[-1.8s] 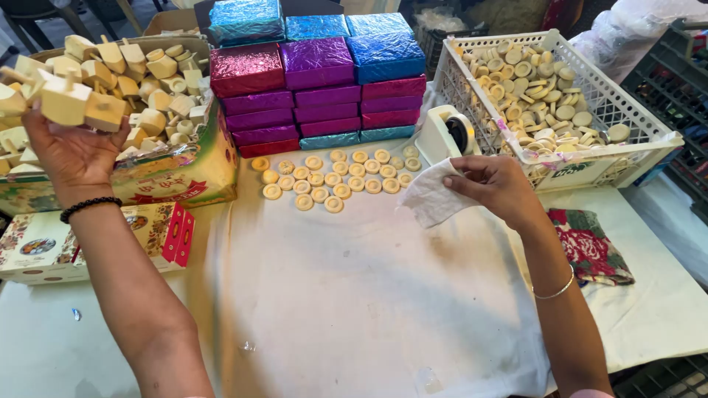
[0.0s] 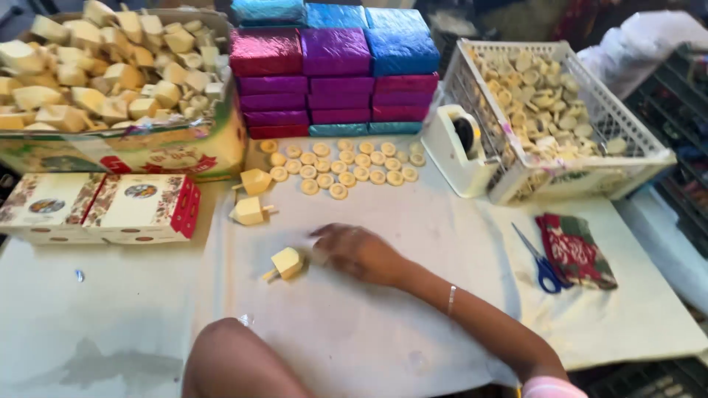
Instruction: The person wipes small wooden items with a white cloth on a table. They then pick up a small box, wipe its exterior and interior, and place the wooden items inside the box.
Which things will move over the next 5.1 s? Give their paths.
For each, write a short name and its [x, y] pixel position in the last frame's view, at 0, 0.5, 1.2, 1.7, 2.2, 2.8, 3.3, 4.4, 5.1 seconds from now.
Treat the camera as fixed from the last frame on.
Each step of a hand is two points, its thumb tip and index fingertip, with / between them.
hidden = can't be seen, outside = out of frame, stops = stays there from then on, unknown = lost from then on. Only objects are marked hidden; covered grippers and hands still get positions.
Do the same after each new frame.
white cloth: [319, 250] [313, 264] [309, 273] [367, 228] [353, 243] [381, 242] [358, 246] [358, 234] [361, 245]
wooden spinning top: [287, 263] [287, 263] [287, 263] [337, 258] [348, 255] [362, 251] hidden hidden hidden
right hand: [338, 267]/[329, 259] [329, 298]/[319, 292] [335, 295]/[323, 291] [375, 235]/[369, 223] [368, 266]/[366, 244] [391, 247]/[373, 234] [378, 262]/[360, 246] [374, 265]/[359, 259] [380, 268]/[364, 257]

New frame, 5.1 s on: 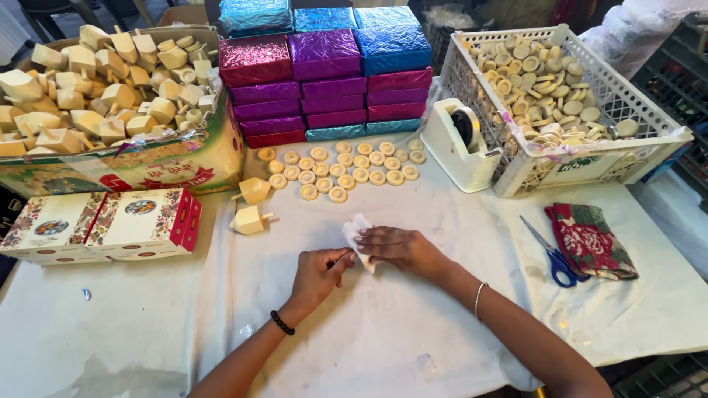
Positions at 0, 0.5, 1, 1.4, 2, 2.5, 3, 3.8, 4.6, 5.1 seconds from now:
white cloth: [358, 238] [353, 237] [361, 232] [373, 226] [376, 256] [378, 265] [375, 275] [374, 271] [367, 268] [372, 273]
left hand: [351, 255]/[355, 255] [353, 258]/[351, 252] [352, 258]/[351, 253] [353, 260]/[350, 257] [354, 261]/[352, 257] [354, 267]/[354, 258] [352, 266]/[355, 259] [361, 268]/[360, 258] stops

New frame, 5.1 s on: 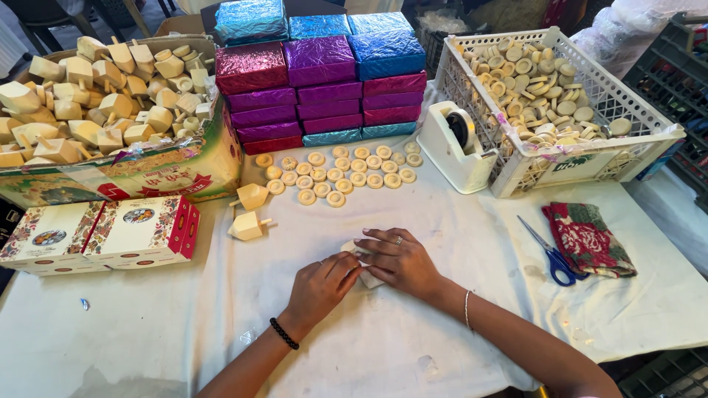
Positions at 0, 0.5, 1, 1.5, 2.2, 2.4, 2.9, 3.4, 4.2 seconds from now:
white cloth: [370, 276] [372, 275] [367, 270] [366, 254] [372, 254] [384, 253] [381, 255] [378, 257] [379, 267]
wooden spinning top: [351, 250] [344, 251] [353, 255] [347, 254] [373, 265] [375, 269] [368, 272] [385, 278] [348, 257]
left hand: [360, 271]/[352, 263] [353, 271]/[354, 260] [355, 267]/[350, 258] [345, 253]/[340, 247] [349, 261]/[353, 255] [354, 265]/[358, 264] [351, 267]/[356, 267] [376, 300]/[376, 293] [356, 270]/[349, 246]
right hand: [369, 270]/[361, 258] [371, 267]/[363, 257] [369, 268]/[359, 254] [374, 260]/[361, 244] [372, 261]/[368, 247] [382, 249]/[377, 245] [363, 285]/[356, 257] [384, 240]/[361, 253] [383, 246]/[364, 253]

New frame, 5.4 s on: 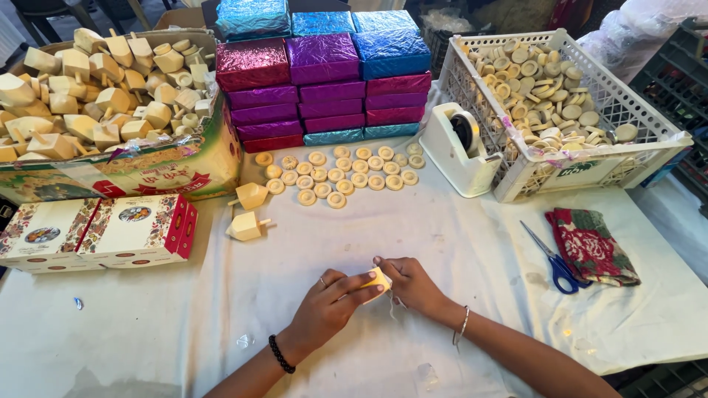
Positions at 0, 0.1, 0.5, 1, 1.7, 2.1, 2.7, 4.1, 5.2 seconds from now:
white cloth: [385, 279] [388, 279] hidden hidden hidden [371, 271] [385, 289] [385, 290] [348, 268]
wooden spinning top: [374, 284] [372, 282] [371, 283] [410, 228] [445, 213] [443, 231] stops
wooden spinning top: [244, 227] [244, 227] [244, 227] [244, 227] [331, 260] [353, 269] [359, 271] [356, 272] [354, 267]
left hand: [362, 302]/[374, 279] [368, 302]/[373, 272] [355, 279]/[369, 271] [312, 251]/[305, 225] [333, 267]/[323, 237] [350, 282]/[350, 251] [354, 280]/[349, 256] [358, 289]/[357, 257] [357, 293]/[347, 257]
right hand: [378, 261]/[387, 288] [379, 259]/[386, 285] [383, 264]/[392, 273] [417, 217]/[431, 225] [458, 192]/[467, 204] [378, 270]/[367, 245] [382, 274]/[367, 257] [382, 270]/[377, 264] [373, 305]/[373, 299]

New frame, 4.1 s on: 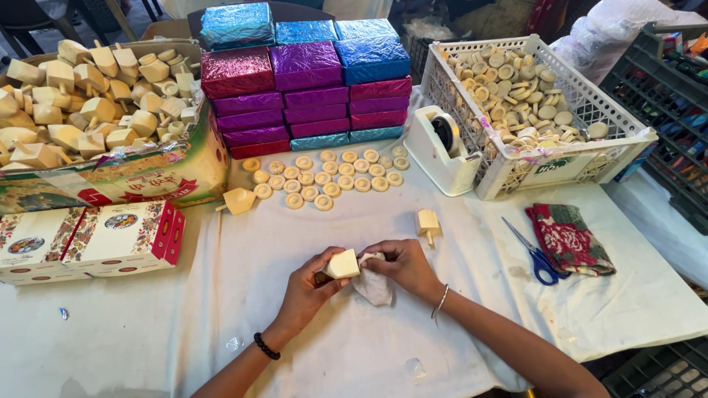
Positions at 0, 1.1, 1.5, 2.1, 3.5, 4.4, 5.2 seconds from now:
white cloth: [373, 283] [335, 260] [341, 269] [341, 269] [344, 261] stops
left hand: [346, 282]/[344, 251] [346, 287]/[335, 252] [352, 293]/[329, 238] [350, 289]/[328, 240] [344, 279]/[345, 254] [341, 275]/[342, 254] [342, 269]/[344, 266]
right hand: [369, 264]/[365, 258] [360, 295]/[360, 289] [355, 300]/[342, 285] [359, 296]/[338, 274] [364, 281]/[347, 260] [364, 277]/[348, 253] [353, 285]/[343, 248]

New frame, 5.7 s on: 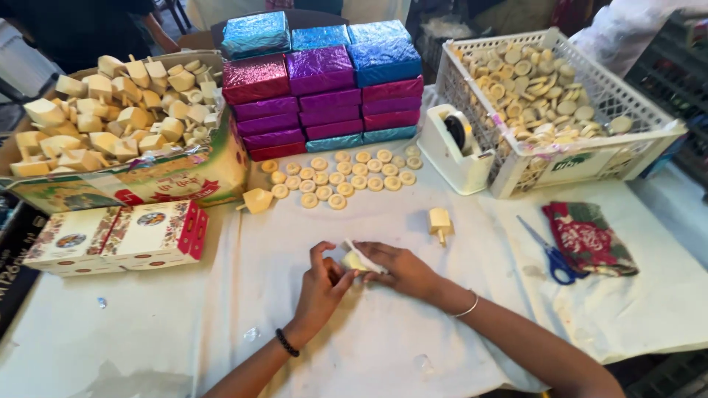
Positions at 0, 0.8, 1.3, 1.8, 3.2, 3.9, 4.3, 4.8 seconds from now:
white cloth: [366, 259] [367, 261] [364, 261] [385, 243] [379, 261] [364, 251] [356, 267] [357, 263]
wooden spinning top: [355, 261] [353, 266] [355, 268] [360, 267] [357, 263] [343, 263] [361, 282] [363, 280]
left hand: [355, 271]/[337, 245] [356, 280]/[348, 252] [360, 277]/[345, 250] [361, 278]/[346, 251] [359, 279]/[355, 251] [334, 253]/[343, 259] [350, 272]/[363, 268] [351, 273]/[365, 270]
right hand: [365, 281]/[355, 245] [367, 277]/[353, 251] [372, 275]/[358, 254] [381, 254]/[374, 244] [380, 255]/[374, 253] [387, 267]/[374, 261] [383, 273]/[367, 268] [381, 275]/[371, 267]

